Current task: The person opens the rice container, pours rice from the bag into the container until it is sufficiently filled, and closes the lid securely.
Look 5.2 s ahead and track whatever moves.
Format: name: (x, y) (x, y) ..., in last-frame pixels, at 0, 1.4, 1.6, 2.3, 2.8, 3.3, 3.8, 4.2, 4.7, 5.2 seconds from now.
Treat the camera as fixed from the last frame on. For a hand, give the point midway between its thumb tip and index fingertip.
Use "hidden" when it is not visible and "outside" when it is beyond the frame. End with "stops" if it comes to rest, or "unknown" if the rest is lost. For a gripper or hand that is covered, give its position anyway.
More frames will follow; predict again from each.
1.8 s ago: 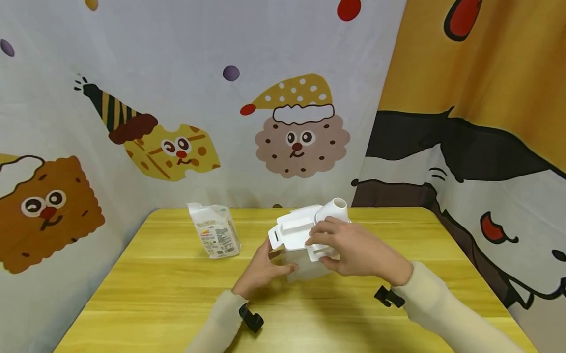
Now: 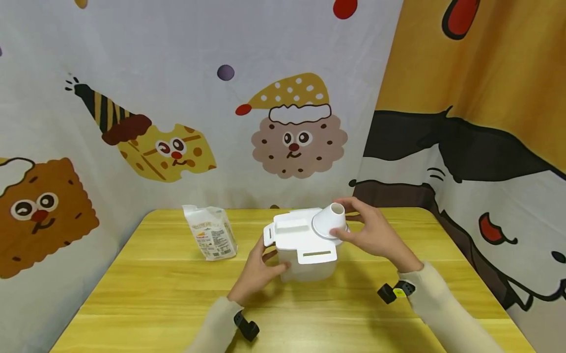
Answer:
right hand: (334, 218) (334, 227) (334, 230) (328, 239) (327, 240) (327, 242) (323, 244) (318, 246) (319, 247) (318, 259)

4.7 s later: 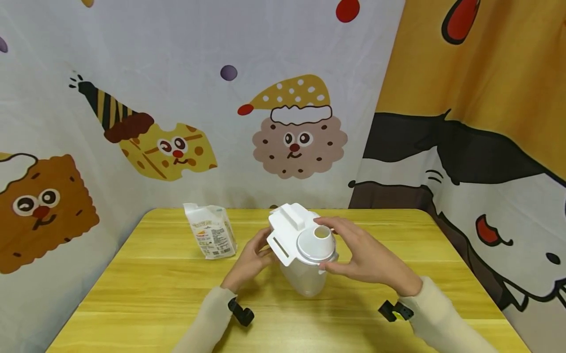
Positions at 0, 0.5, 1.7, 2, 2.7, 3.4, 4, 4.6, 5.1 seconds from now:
right hand: (319, 246) (318, 257) (322, 254) (322, 254) (322, 258) (318, 259) (317, 222) (305, 208) (294, 212)

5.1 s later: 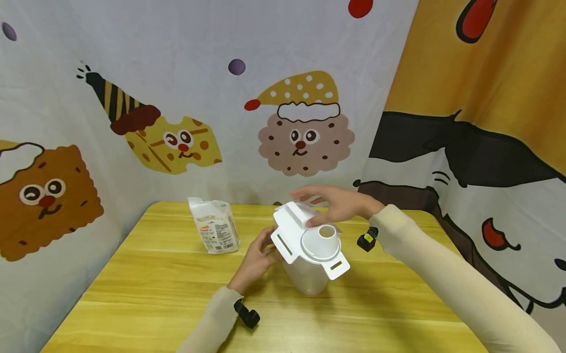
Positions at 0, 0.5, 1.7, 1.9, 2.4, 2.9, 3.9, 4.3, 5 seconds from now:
translucent plastic container: (306, 271) (306, 270) (304, 269) (303, 266) (305, 255) stops
white lid with spout: (308, 237) (308, 237) (309, 236) (311, 234) (328, 223) (351, 216) (374, 242) (373, 255) (373, 264)
right hand: (299, 210) (294, 215) (300, 211) (304, 208) (327, 199) (352, 193) (376, 221) (375, 235) (372, 244)

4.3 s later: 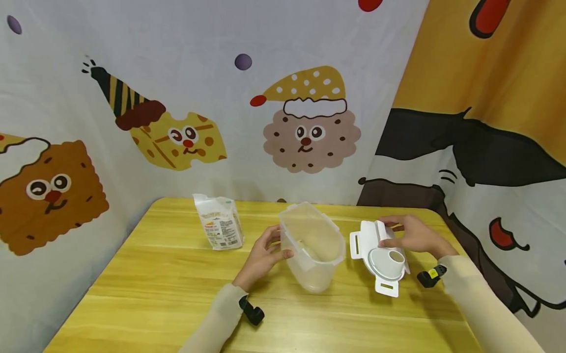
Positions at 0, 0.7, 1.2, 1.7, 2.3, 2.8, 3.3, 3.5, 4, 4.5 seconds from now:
right hand: (381, 234) (377, 243) (376, 243) (371, 234) (363, 224) (346, 237) (333, 249) stops

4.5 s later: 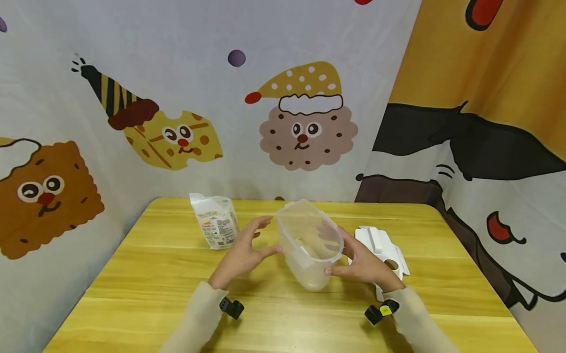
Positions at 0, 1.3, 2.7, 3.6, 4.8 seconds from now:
left hand: (278, 234) (198, 209) (216, 227) (217, 226) (211, 228)
right hand: (327, 247) (327, 247) (327, 247) (327, 248) (338, 240)

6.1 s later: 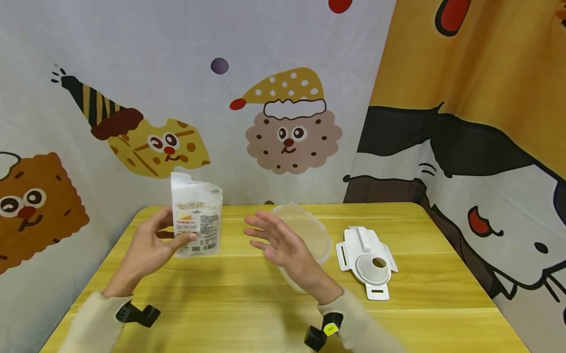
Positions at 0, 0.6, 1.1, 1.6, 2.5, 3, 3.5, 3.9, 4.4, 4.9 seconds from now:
white printed rice bag: (197, 217) (204, 217) (213, 221) (222, 226) (230, 224) (232, 223) (234, 223) (237, 222) (242, 220) (244, 218)
left hand: (195, 223) (200, 225) (208, 228) (216, 231) (224, 227) (229, 224) (221, 229) (222, 227) (226, 223) (229, 220)
right hand: (259, 231) (242, 231) (234, 235) (231, 239) (236, 236) (239, 235) (240, 235) (241, 234) (244, 231) (245, 229)

